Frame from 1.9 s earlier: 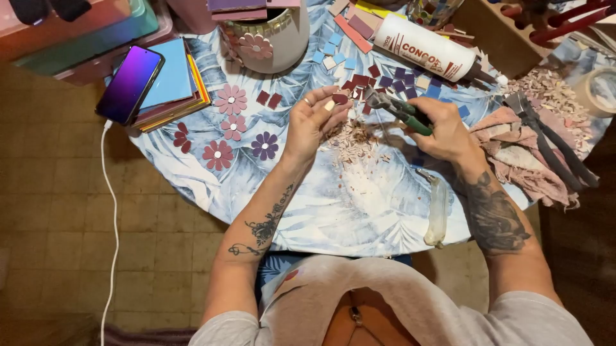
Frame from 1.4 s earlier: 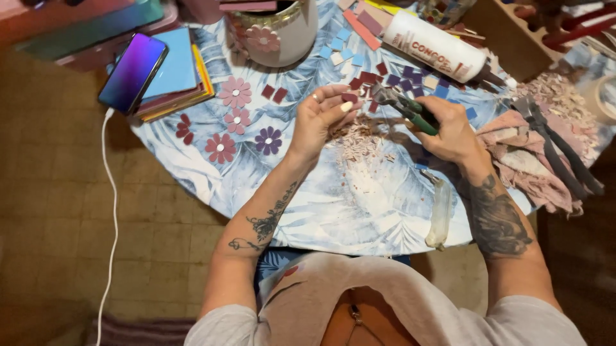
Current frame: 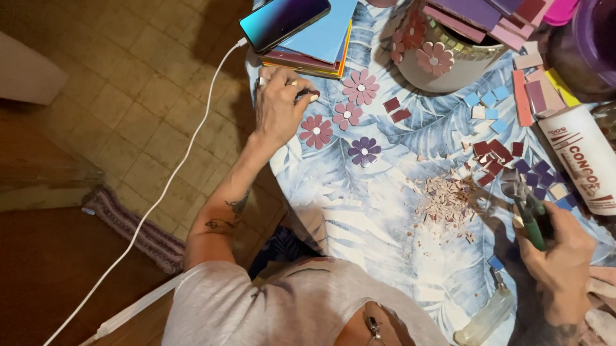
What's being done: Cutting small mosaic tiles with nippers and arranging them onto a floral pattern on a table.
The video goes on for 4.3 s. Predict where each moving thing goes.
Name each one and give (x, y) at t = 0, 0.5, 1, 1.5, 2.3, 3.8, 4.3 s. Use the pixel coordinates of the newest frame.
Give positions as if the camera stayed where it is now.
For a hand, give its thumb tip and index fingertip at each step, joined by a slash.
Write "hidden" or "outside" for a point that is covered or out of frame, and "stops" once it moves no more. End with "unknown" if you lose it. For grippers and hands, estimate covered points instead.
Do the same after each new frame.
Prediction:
green-handled tile nippers: (523, 204) (522, 206) (521, 209) (518, 210) (498, 258) (366, 213) (366, 213)
left hand: (316, 93)/(312, 89) (313, 98)/(310, 93) (311, 94)/(309, 86) (311, 94)/(309, 84) (309, 135)/(272, 91) (290, 130)/(273, 95) (293, 131)/(277, 96)
right hand: (521, 229)/(537, 203) (518, 229)/(536, 204) (519, 233)/(533, 206) (516, 232)/(532, 205) (441, 284)/(424, 254) (300, 142)/(301, 105) (300, 139)/(300, 101)

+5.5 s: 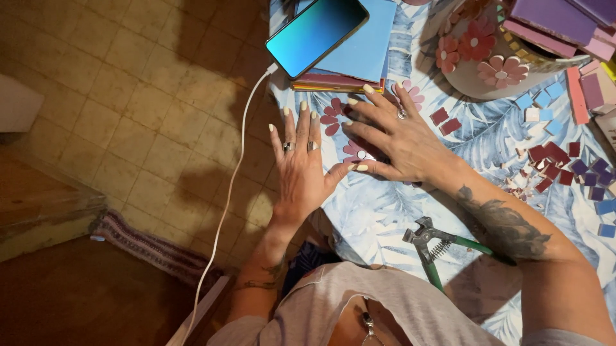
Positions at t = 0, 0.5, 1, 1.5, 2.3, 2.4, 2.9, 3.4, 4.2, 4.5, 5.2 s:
left hand: (353, 166)/(318, 115) (350, 167)/(325, 107) (357, 171)/(325, 107) (359, 163)/(324, 111) (359, 156)/(327, 109) (357, 152)/(325, 105) (365, 153)/(333, 94) (363, 152)/(336, 96) (337, 144)/(330, 102) (338, 145)/(331, 101) (330, 140)/(326, 129)
right hand: (353, 171)/(349, 126) (359, 182)/(348, 134) (357, 176)/(352, 129) (351, 168)/(347, 122) (351, 166)/(348, 121) (355, 150)/(354, 113) (360, 120)/(358, 108) (362, 120)/(359, 110) (350, 127)/(351, 107) (349, 126)/(352, 108) (364, 122)/(363, 111)

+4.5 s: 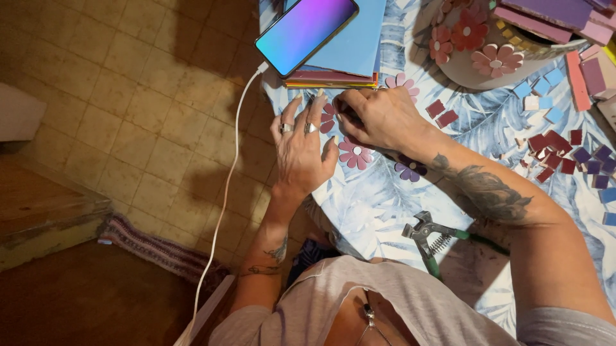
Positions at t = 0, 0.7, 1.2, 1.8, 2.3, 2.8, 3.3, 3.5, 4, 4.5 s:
left hand: (333, 141)/(322, 97) (324, 136)/(319, 125) (323, 135)/(319, 124) (325, 136)/(312, 116) (324, 137)/(311, 116) (319, 133)/(320, 104) (318, 137)/(320, 110) (318, 137)/(319, 110) (319, 135)/(321, 107) (319, 135)/(324, 107)
right hand: (343, 121)/(346, 104) (358, 117)/(356, 106) (358, 112)/(356, 105) (361, 119)/(361, 109) (342, 130)/(352, 120) (351, 132)/(352, 126) (348, 130)/(349, 127) (348, 130)/(349, 126) (355, 117)/(351, 109) (355, 119)/(350, 110)

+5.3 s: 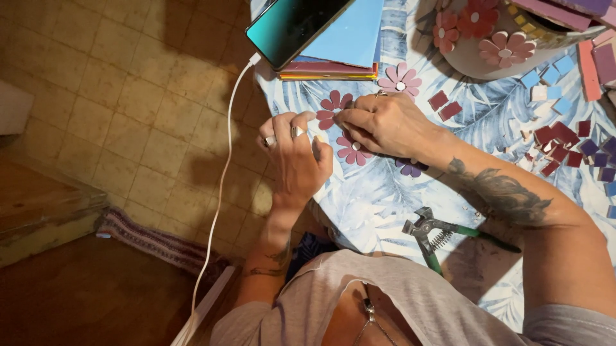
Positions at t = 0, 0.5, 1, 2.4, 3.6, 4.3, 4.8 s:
left hand: (316, 142)/(311, 114) (317, 150)/(312, 120) (322, 149)/(318, 132) (325, 149)/(322, 133) (324, 132)/(318, 100) stops
right hand: (347, 125)/(345, 121) (348, 126)/(347, 121) (345, 127)/(349, 121) (347, 118)/(350, 113) (347, 110)/(346, 95) (349, 111)/(347, 96) (345, 113)/(342, 101)

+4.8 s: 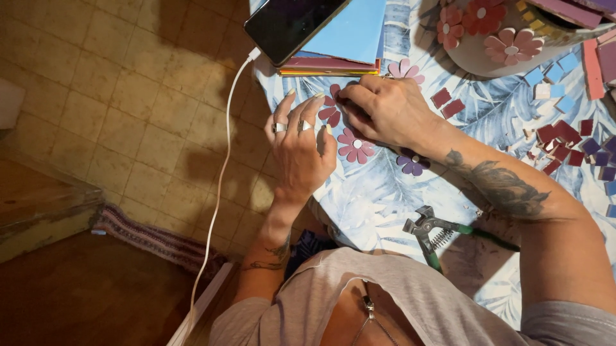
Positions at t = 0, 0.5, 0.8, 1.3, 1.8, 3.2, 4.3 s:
green-handled tile nippers: (432, 233) (432, 233) (432, 233) (432, 233) (442, 233) (557, 289) (566, 173)
maroon rectangular tile: (452, 109) (452, 109) (452, 109) (452, 109) (452, 109) hidden (545, 168)
left hand: (325, 131)/(322, 98) (326, 130)/(322, 99) (325, 132)/(322, 99) (320, 141)/(314, 123) (382, 184)/(398, 182) (438, 111)/(456, 106) (543, 170)/(548, 158)
right hand: (347, 110)/(344, 98) (349, 115)/(346, 106) (347, 116)/(345, 110) (370, 120)/(366, 108) (421, 241)/(449, 234) (582, 323)/(558, 288) (578, 194)/(596, 172)

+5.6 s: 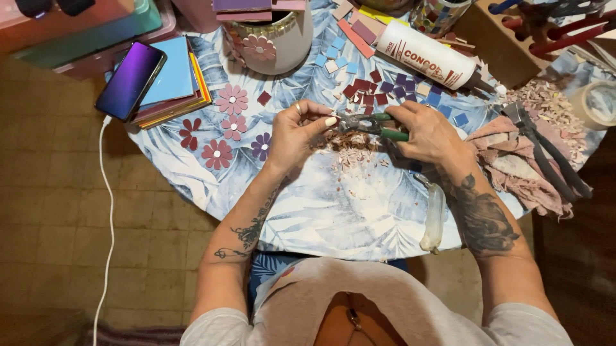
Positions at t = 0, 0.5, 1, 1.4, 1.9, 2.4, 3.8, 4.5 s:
left hand: (333, 120)/(329, 110) (333, 122)/(330, 113) (329, 116)/(320, 108) (330, 118)/(330, 102) (331, 120)/(330, 109) (325, 114)/(328, 119) (327, 117)/(327, 132) (327, 120)/(328, 135)
right hand: (387, 134)/(387, 116) (390, 134)/(389, 125) (399, 135)/(390, 115) (399, 141)/(391, 116) (394, 145)/(385, 118) (393, 137)/(389, 123) (385, 140)/(381, 117) (385, 137)/(385, 123)

